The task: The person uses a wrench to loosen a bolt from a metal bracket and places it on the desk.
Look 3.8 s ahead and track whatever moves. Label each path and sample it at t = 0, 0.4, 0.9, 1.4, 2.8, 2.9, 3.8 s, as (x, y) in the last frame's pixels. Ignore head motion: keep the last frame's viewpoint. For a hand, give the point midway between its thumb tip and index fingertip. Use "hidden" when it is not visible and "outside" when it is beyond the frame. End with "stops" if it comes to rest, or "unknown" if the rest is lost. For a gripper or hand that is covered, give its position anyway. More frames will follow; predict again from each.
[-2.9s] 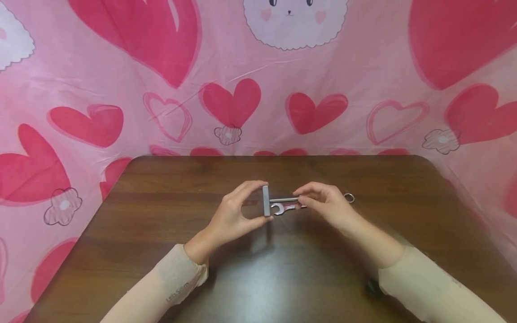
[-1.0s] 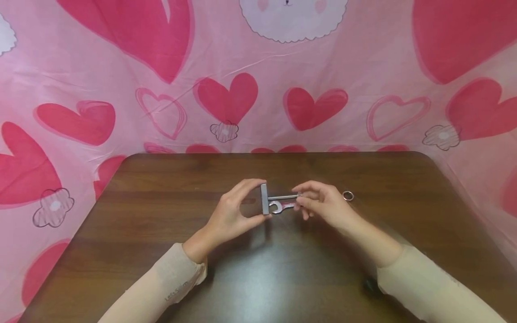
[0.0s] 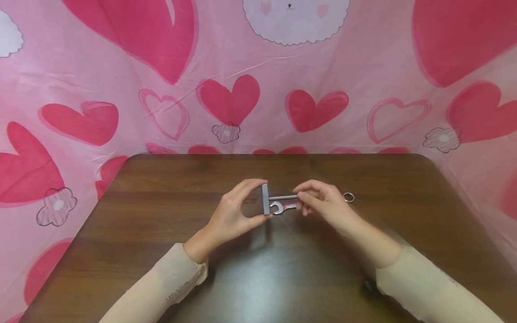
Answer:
gray metal bracket block: (266, 199) (265, 198) (267, 199) (266, 199) (253, 199) (251, 199) (241, 212)
silver hex bolt: (286, 197) (286, 196) (287, 196) (286, 196) (285, 203) (284, 204) (271, 221)
left hand: (268, 201) (268, 200) (270, 200) (269, 200) (256, 201) (254, 202) (241, 214)
right hand: (296, 197) (296, 196) (297, 196) (297, 194) (294, 201) (293, 203) (277, 222)

